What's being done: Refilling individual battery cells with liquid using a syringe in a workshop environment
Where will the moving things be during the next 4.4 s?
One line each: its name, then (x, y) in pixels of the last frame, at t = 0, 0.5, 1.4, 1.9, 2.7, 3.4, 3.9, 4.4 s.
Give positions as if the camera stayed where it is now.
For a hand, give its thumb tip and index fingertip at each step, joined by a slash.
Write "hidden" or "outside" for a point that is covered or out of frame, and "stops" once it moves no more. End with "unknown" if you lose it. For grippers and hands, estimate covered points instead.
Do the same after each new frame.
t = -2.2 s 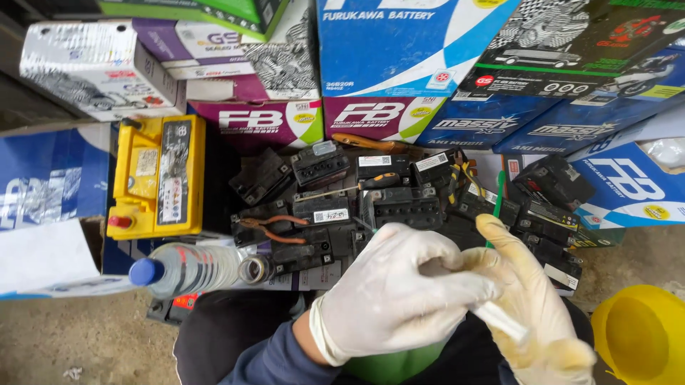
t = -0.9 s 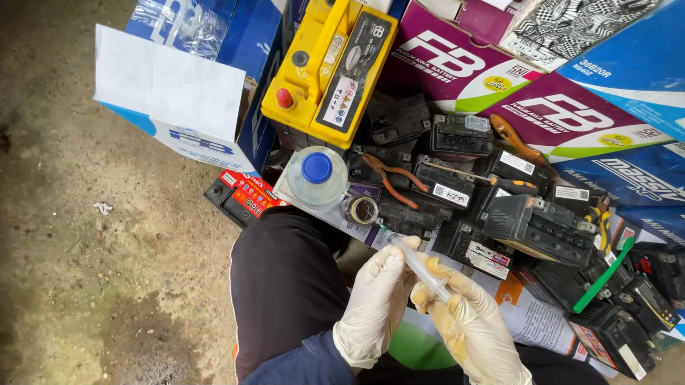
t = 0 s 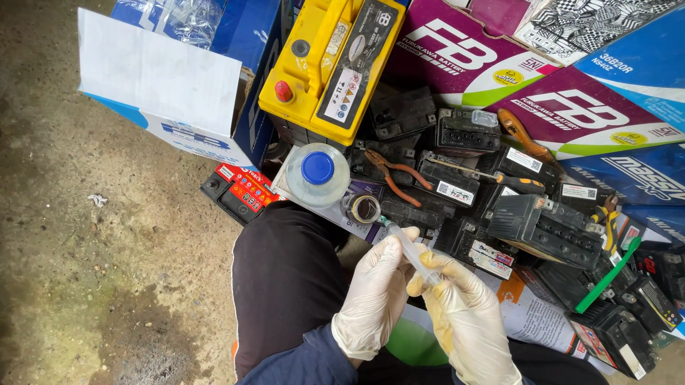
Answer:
clear plastic syringe with needle: (410, 252) (496, 269) (661, 221) (642, 207) (643, 202) (643, 185) (669, 180) outside
left hand: (396, 241)/(416, 232) (480, 248)/(500, 264) (643, 157)/(645, 167) (630, 217)/(648, 215) (664, 187)/(647, 205) (663, 175)/(658, 197) outside/(644, 209) outside/(654, 232)
right hand: (438, 283)/(425, 262) (522, 304)/(519, 287) outside (661, 204)/(663, 186) (670, 192)/(653, 165) (665, 162)/(638, 153) outside/(669, 146) outside

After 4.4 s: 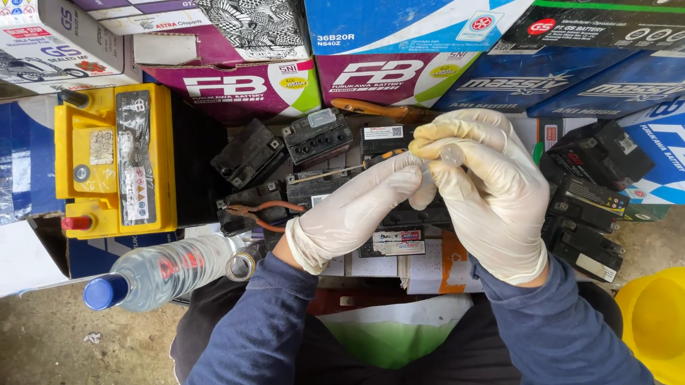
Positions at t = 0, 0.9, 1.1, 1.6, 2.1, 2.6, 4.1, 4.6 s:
clear plastic syringe with needle: (430, 176) (422, 147) (424, 141) (454, 157) (524, 272) (333, 319) (286, 325) (280, 308)
left hand: (415, 172)/(415, 206) (401, 163)/(430, 185) (398, 161)/(432, 184) (428, 183)/(464, 181) (387, 338)/(404, 308) (298, 306)/(318, 290) (259, 298)/(284, 293) (255, 299)/(283, 290)
right hand: (433, 156)/(425, 148) (439, 95)/(415, 96) (446, 79)/(417, 84) (463, 140)/(458, 110) (586, 306)/(588, 269) (380, 373)/(364, 299) outside/(287, 312) (293, 329)/(285, 304)

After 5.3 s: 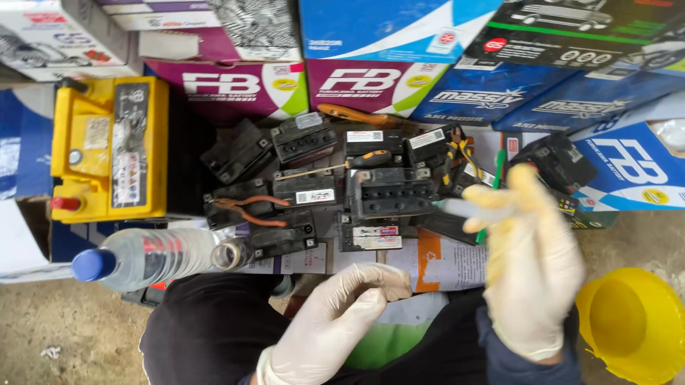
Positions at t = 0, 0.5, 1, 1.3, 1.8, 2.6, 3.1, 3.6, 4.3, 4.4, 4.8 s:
clear plastic syringe with needle: (476, 210) (504, 167) (468, 155) (454, 158) (453, 159) (456, 154) (453, 156) (459, 150) (449, 153) (444, 157) (441, 160)
left hand: (378, 287)/(400, 280) (426, 144)/(436, 142) (449, 171)/(462, 153) (451, 183)/(456, 169) (449, 183)/(457, 168) (453, 165)/(456, 174) (448, 143)/(459, 162) (460, 133)/(462, 165) (413, 127)/(415, 153) (382, 130)/(385, 149) (375, 138)/(379, 157)
right hand: (506, 219)/(518, 175) (534, 154)/(524, 117) (483, 146)/(473, 111) (463, 152)/(444, 140) (462, 153)/(446, 143) (458, 148)/(445, 135) (459, 146)/(442, 131) (466, 132)/(454, 123) (466, 126)/(457, 118) stops

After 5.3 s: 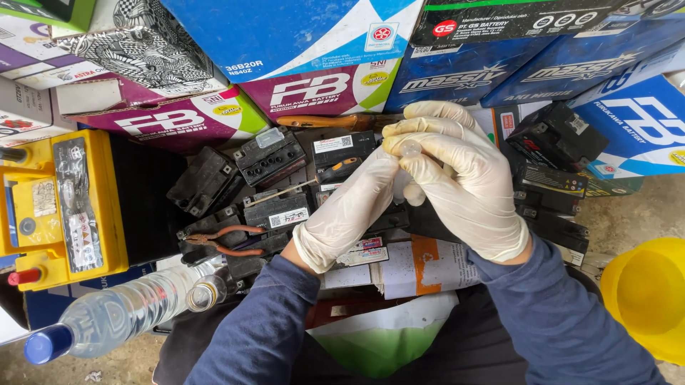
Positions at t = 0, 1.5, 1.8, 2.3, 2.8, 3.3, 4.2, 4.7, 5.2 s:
clear plastic syringe with needle: (404, 171) (403, 156) (403, 153) (423, 175) (430, 318) outside (232, 375) (229, 362) (230, 344)
left hand: (344, 147)/(354, 166) (384, 165)/(414, 197) (383, 160)/(416, 166) (403, 185)/(436, 187) (391, 376)/(424, 355) outside (222, 339)/(243, 310) (215, 330)/(234, 303) (214, 329)/(232, 304)
right hand: (402, 150)/(392, 141) (406, 111)/(395, 103) (402, 106)/(396, 100) (423, 156)/(412, 130) (458, 279)/(434, 254) outside/(272, 358) outside/(209, 375) outside/(209, 352) (230, 383)/(226, 337)

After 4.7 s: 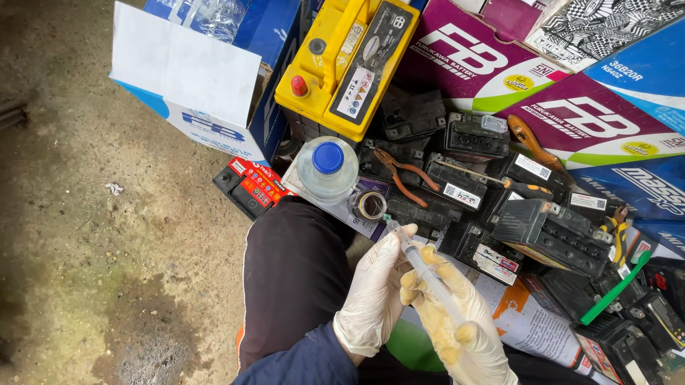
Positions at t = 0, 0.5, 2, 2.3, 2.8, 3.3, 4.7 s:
clear plastic syringe with needle: (426, 274) (417, 260) outside outside outside outside outside
left hand: (392, 238)/(414, 228) (392, 237)/(413, 228) (594, 309)/(612, 326) (675, 197)/(678, 202) (680, 224)/outside (667, 256)/(673, 242) (671, 253)/(671, 242)
right hand: (471, 330)/(423, 255) (451, 293)/(424, 252) outside outside outside outside outside

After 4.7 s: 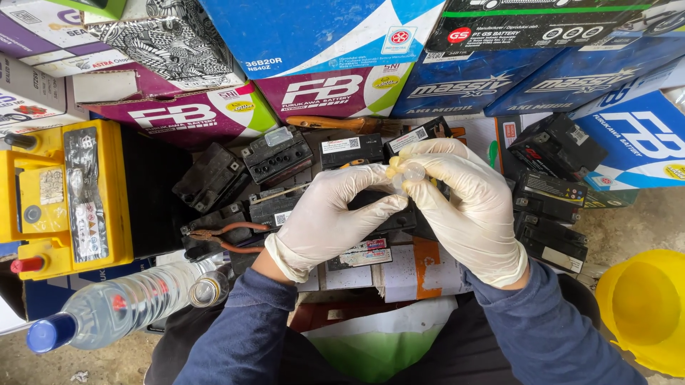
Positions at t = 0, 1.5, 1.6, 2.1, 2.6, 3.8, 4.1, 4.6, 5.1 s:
clear plastic syringe with needle: (404, 182) (402, 168) (400, 169) (401, 164) (402, 159) (415, 141) (419, 141) (416, 138) (400, 151)
left hand: (404, 202)/(408, 186) (397, 152)/(403, 188) (397, 151)/(404, 187) (400, 150)/(408, 183) (399, 155)/(414, 188) (396, 161)/(441, 157) (398, 162)/(439, 166) (399, 159)/(433, 170) (391, 159)/(429, 165)
right hand: (410, 173)/(405, 170) (405, 149)/(393, 144) (404, 147)/(393, 142) (403, 138)/(393, 134) (409, 125)/(399, 122) (428, 91)/(411, 90) (431, 93)/(418, 92) (425, 91)/(410, 92) (480, 143)/(478, 90)

